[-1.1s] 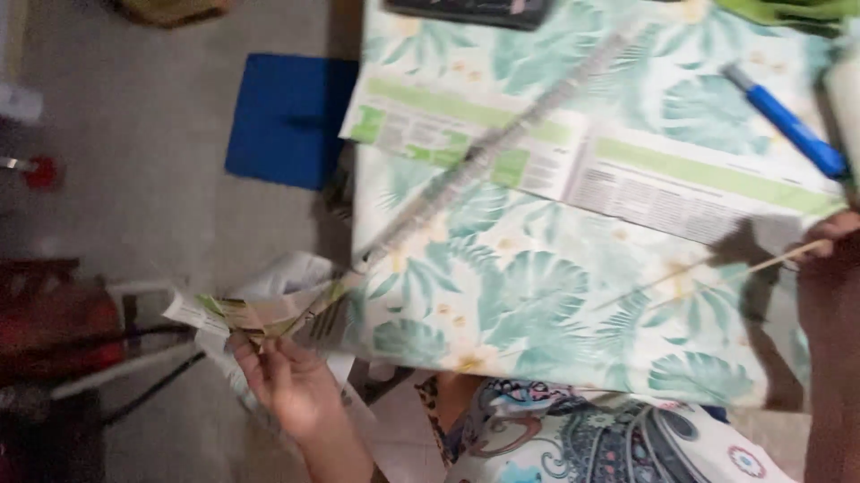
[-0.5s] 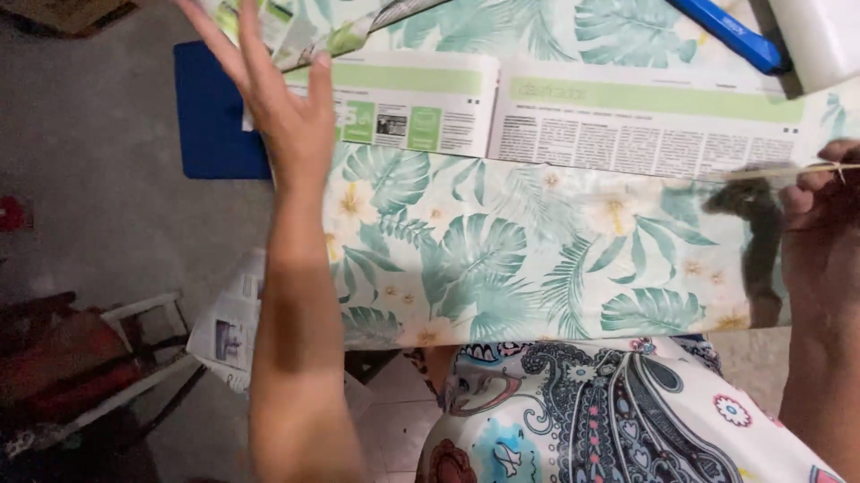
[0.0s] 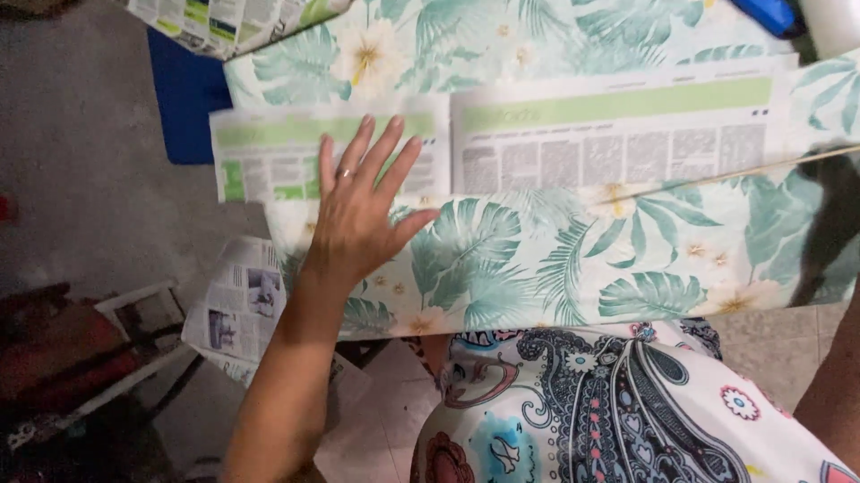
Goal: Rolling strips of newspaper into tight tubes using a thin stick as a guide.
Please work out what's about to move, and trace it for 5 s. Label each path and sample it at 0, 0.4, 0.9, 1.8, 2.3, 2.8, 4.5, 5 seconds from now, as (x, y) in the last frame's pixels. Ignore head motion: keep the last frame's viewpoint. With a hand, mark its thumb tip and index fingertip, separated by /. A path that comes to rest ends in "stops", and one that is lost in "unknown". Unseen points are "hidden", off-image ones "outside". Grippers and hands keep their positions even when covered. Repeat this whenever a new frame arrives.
flat newspaper strip with green band: (454, 144) (375, 221) (378, 212) (378, 212) (378, 212) (373, 214) (371, 222) (359, 229)
thin wooden stick: (777, 165) (687, 161) (645, 227) (639, 220) (618, 224) (615, 213) hidden hidden
left hand: (437, 211)/(418, 143) (400, 279)/(365, 242) (567, 245)/(575, 237) (573, 227)/(573, 231) (557, 217)/(555, 248) (558, 246)/(562, 217) (566, 240)/(576, 245) (540, 280)/(552, 279)
right hand: (841, 158)/(859, 133) (723, 137)/(731, 135) (654, 220)/(671, 208) (635, 243)/(641, 219) (618, 233)/(627, 220) (633, 213)/(628, 203) (615, 233)/(613, 211) unknown

